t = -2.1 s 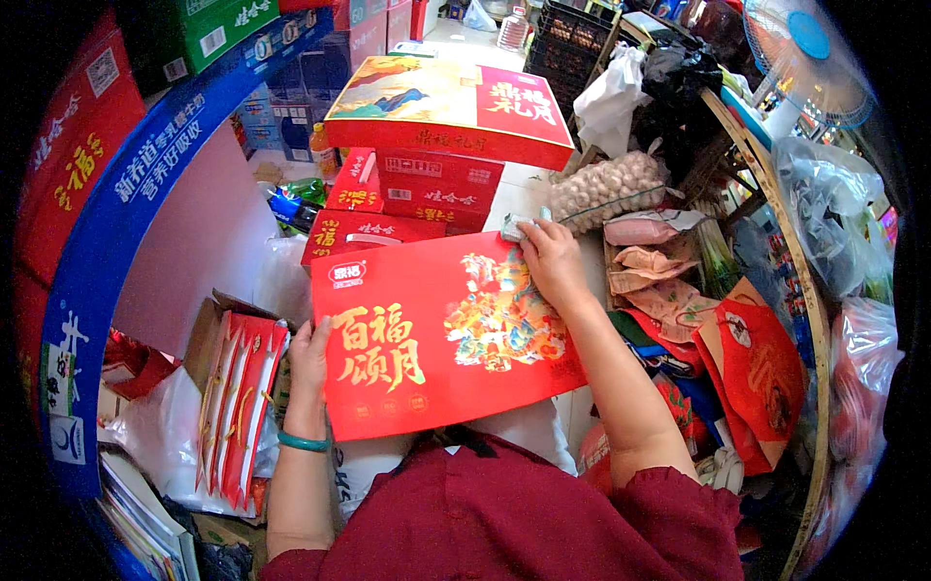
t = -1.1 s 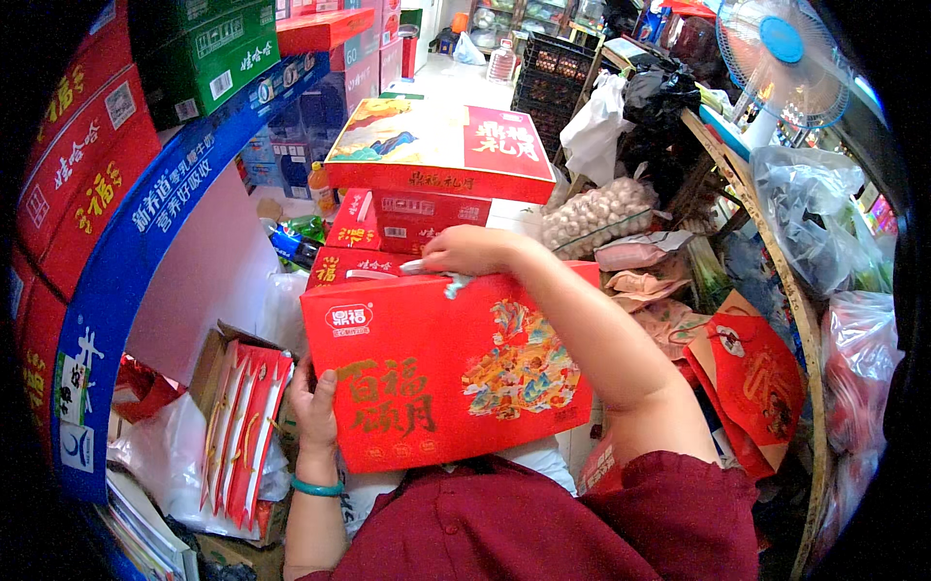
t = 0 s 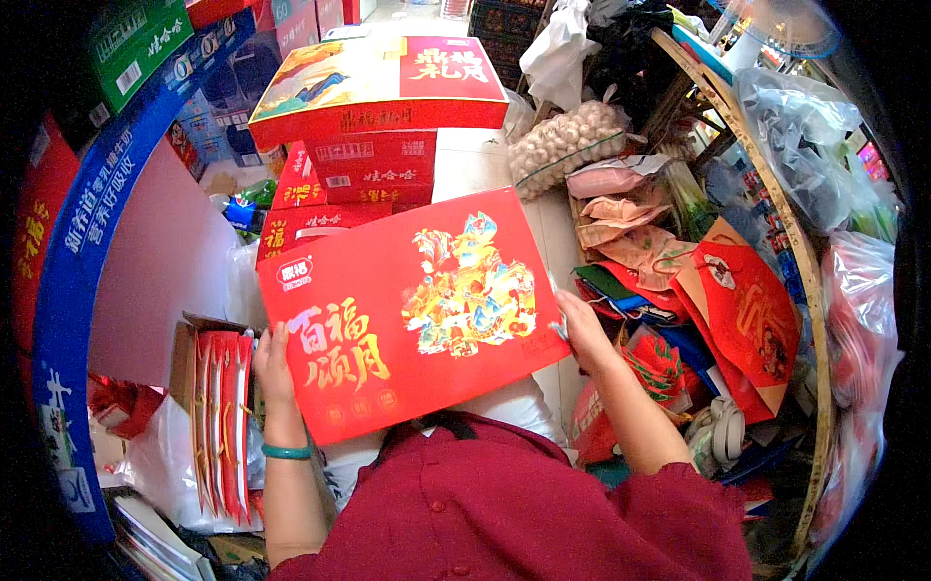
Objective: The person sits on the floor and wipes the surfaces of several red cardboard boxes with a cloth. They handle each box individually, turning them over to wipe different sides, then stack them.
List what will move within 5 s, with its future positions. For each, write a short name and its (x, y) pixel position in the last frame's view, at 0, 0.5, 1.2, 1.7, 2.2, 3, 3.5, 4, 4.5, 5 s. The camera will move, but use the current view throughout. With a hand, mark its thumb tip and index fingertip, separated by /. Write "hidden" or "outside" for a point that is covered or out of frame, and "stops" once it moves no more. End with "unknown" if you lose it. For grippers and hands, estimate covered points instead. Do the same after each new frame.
red gift box with gold characters: (415, 315) (406, 315) (403, 319) (395, 314) (385, 319) (377, 324) (375, 326) (374, 322) (368, 331) (386, 325)
grey-white cloth: (561, 328) (543, 299) (360, 301) (318, 313) (300, 380) (323, 325) (301, 294) (328, 395) (266, 423) (298, 243)
left hand: (278, 325)/(288, 315) (282, 318)/(297, 311) (273, 324)/(296, 315) (275, 319)/(305, 313) (284, 362)/(270, 344) (314, 320)/(292, 298) (283, 281)/(293, 268) (316, 392)/(310, 378) (242, 420)/(244, 393) (273, 338)/(260, 319)
right hand: (558, 296)/(540, 297) (547, 337)/(548, 312) (390, 333)/(365, 313) (342, 350)/(319, 328) (313, 370)/(290, 335) (396, 330)/(386, 310) (390, 329)/(380, 310) (387, 333)/(375, 314) (379, 342)/(366, 314) (317, 278)/(294, 245)

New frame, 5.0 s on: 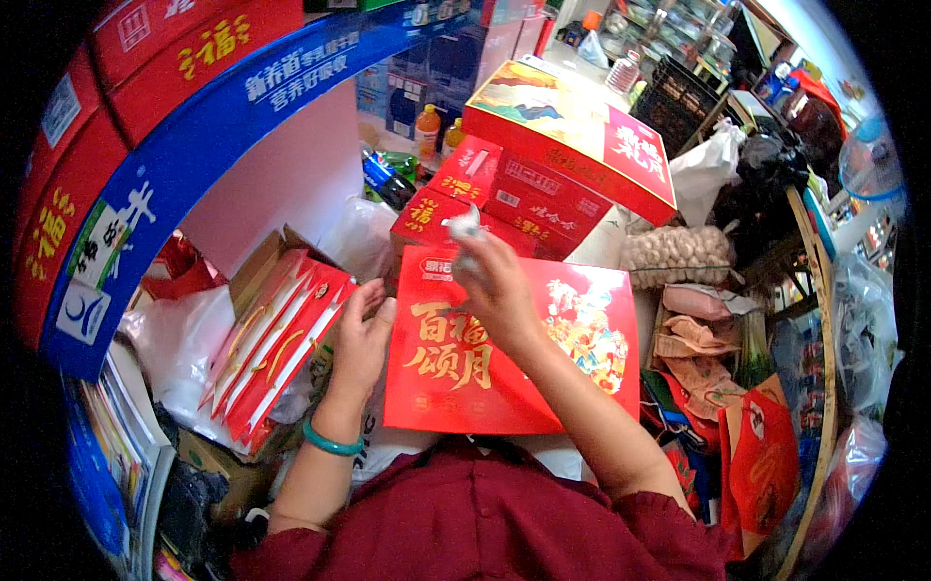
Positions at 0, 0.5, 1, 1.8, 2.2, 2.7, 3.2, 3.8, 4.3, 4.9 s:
red gift box with gold characters: (512, 343) (513, 346) (511, 345) (533, 346) (524, 349) (522, 352) (516, 334) (519, 333) (520, 328) (525, 322)
grey-white cloth: (465, 235) (477, 249) (417, 231) (632, 268) (630, 331) (621, 403) (650, 382) (581, 396) (407, 409) (637, 345)
left hand: (389, 303)/(379, 279) (407, 317)/(394, 307) (400, 328)/(398, 314) (403, 331)/(401, 312) (391, 329)/(396, 315) (398, 310)/(408, 305) (403, 279)/(417, 285) (406, 278)/(419, 284) (409, 281)/(421, 287) (411, 294)/(418, 290)
right hand: (465, 273)/(463, 234) (497, 288)/(484, 268) (438, 244)/(428, 229) (647, 253)/(630, 249) (635, 315)/(624, 308) (638, 397)/(628, 383) (622, 404)/(657, 386) (563, 416)/(564, 413) (430, 443)/(409, 423) (634, 388)/(642, 365)

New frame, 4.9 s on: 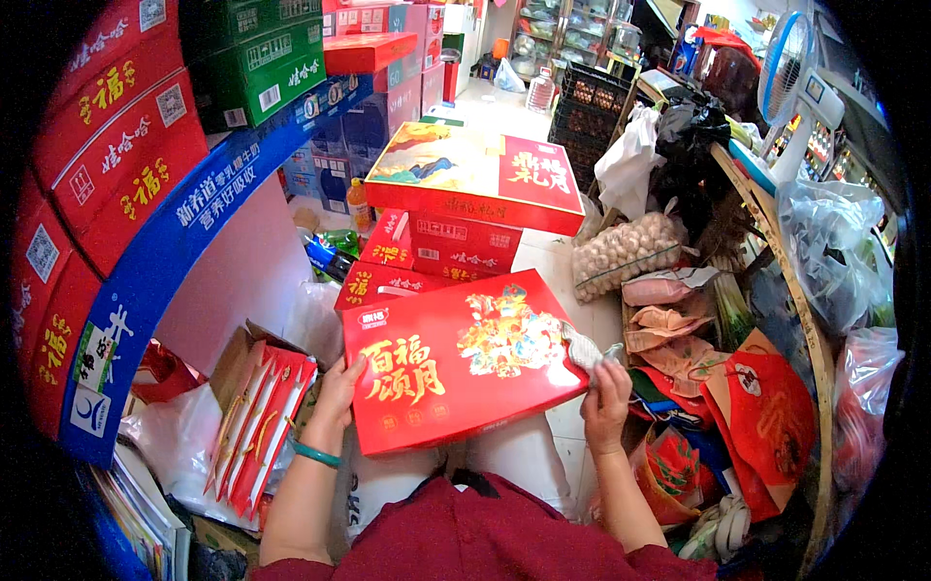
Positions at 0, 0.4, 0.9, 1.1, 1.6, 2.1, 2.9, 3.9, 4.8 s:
red gift box with gold characters: (463, 359) (457, 354) (458, 348) (452, 358) (469, 271) (482, 156) (473, 160) (477, 174) (477, 172)
gift box with yellow and red lid: (476, 173) (476, 173) (476, 173) (476, 173) (476, 173) (476, 173) (476, 173) (472, 232) (471, 237)
grey-white cloth: (586, 352) (586, 370) (590, 402) (586, 399) (638, 348) (615, 226) (623, 198) (599, 263) (599, 260)
left hand: (364, 355)/(371, 351) (364, 362)/(363, 352) (369, 380)/(369, 378) (359, 392)/(365, 391) (312, 292)/(328, 288) (380, 125)/(392, 141) (384, 135)/(386, 143) (351, 146)/(375, 168) (359, 145)/(381, 163)
right hand: (597, 392)/(596, 368) (595, 356)/(590, 347) (586, 361)/(575, 363) (581, 365)/(571, 359) (644, 313)/(631, 294) (610, 165)/(596, 178) (618, 170)/(622, 186) (607, 204)/(579, 216) (607, 203)/(585, 211)

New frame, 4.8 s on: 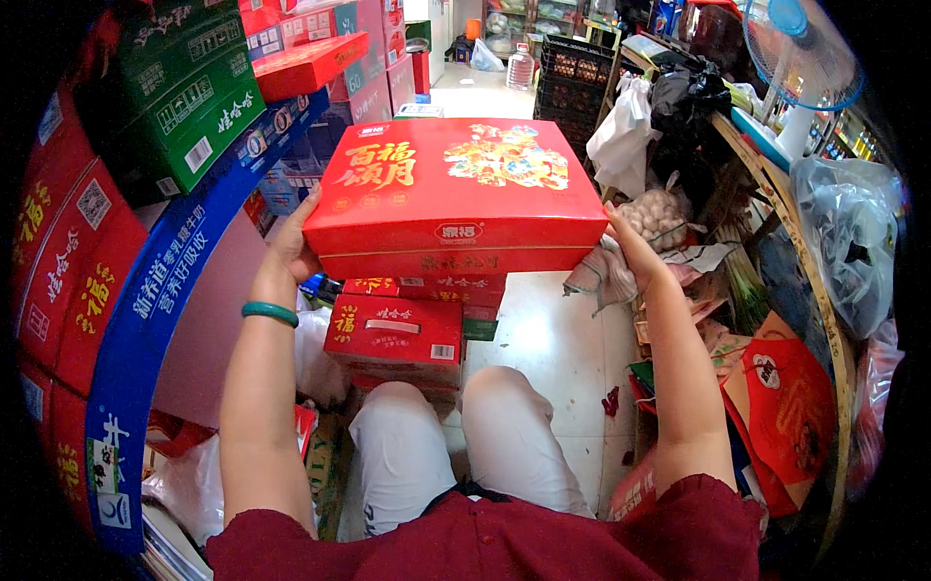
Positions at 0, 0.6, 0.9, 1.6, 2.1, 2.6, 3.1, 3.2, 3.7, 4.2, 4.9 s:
gift box with yellow and red lid: (457, 260) (456, 262) (461, 258) (468, 251) (475, 267) stops
grey-white cloth: (602, 270) (604, 271) (608, 265) (618, 275) (557, 183) (437, 160) (493, 125) (546, 119) (412, 127) (346, 165) (349, 282)
left hand: (312, 183)/(343, 194) (314, 179)/(352, 195) (324, 176)/(352, 185) (326, 215)/(340, 203) (331, 218)/(335, 204) (332, 227)/(341, 214) (335, 228)/(342, 212) (339, 229)/(338, 211) (354, 225)/(337, 211) (368, 252)/(375, 255) (401, 250)/(398, 244)
right hand: (607, 205)/(581, 213) (611, 203)/(583, 218) (610, 199)/(581, 208) (644, 255)/(632, 237) (568, 178)/(570, 142) (434, 176)/(433, 163) (501, 129)/(506, 124) (544, 123)/(551, 117) (421, 130)/(423, 119) (354, 172)/(354, 156) (354, 275)/(360, 260)

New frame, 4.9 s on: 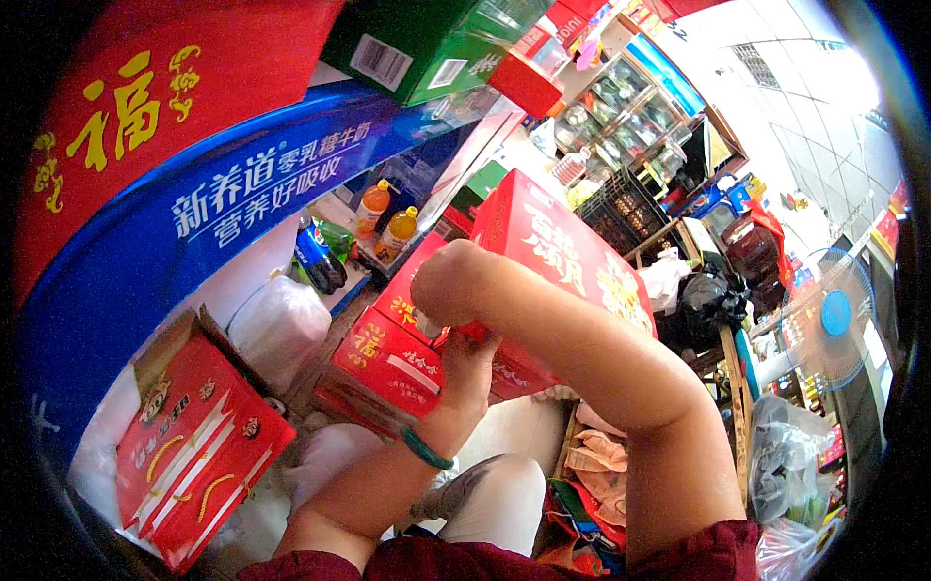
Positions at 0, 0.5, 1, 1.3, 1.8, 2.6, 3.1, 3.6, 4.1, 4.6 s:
grey-white cloth: (428, 322) (447, 303) (565, 384) (469, 338) (620, 402) (616, 400) (623, 394) (641, 345) (612, 321) (601, 412)
left hand: (499, 326)/(482, 307) (431, 315)/(452, 297) (471, 301)/(444, 254) (488, 274)/(474, 241) (479, 268)/(470, 242) (463, 239)/(444, 218) (452, 220)/(439, 209) (443, 211)/(436, 207) (450, 212)/(444, 210) (453, 211)/(444, 210)
right hand: (443, 322)/(449, 306) (478, 352)/(462, 329) (573, 406)/(573, 396) (489, 368)/(500, 347) (603, 400)/(614, 392) (608, 401)/(634, 395) (613, 409)/(623, 388) (627, 357)/(638, 336) (615, 322)/(614, 307) (595, 422)/(604, 400)

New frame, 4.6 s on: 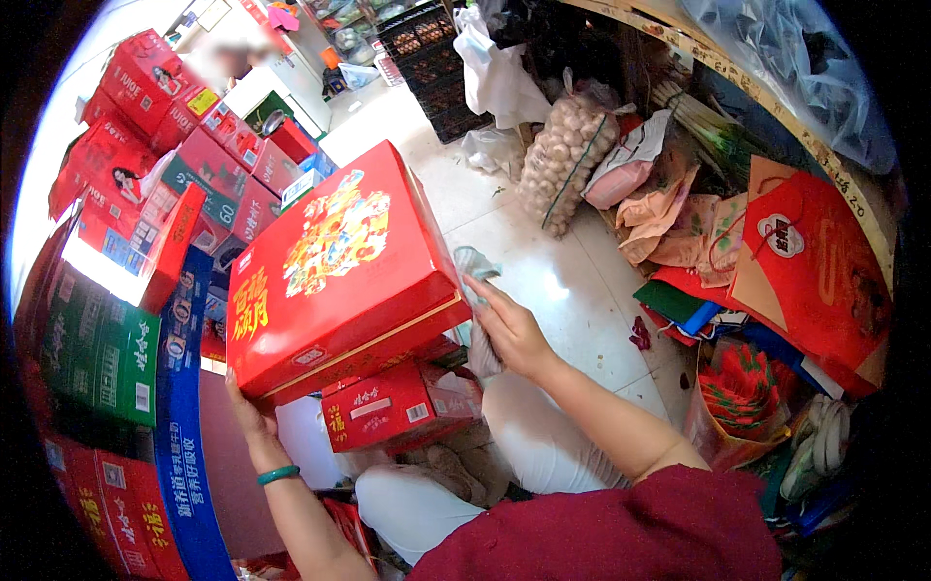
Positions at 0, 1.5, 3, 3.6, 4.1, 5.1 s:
red gift box with gold characters: (337, 272) (337, 272) (324, 275) (346, 300) (337, 308) (331, 301)
gift box with yellow and red lid: (371, 356) (371, 356) (367, 357) (421, 369) (403, 382) (376, 408)
grey-white cloth: (476, 290) (423, 419) (491, 324) (417, 443) (426, 425) (433, 316)
left hand: (225, 374)/(240, 356) (400, 423)/(410, 404) (239, 347)/(231, 360) (233, 307)/(252, 303) (267, 372)/(281, 355) (258, 383)/(247, 360)
right hand: (477, 310)/(466, 276) (452, 408)/(420, 381) (458, 278)/(450, 292) (397, 422)/(397, 401) (408, 407)/(405, 384) (439, 341)/(431, 282)

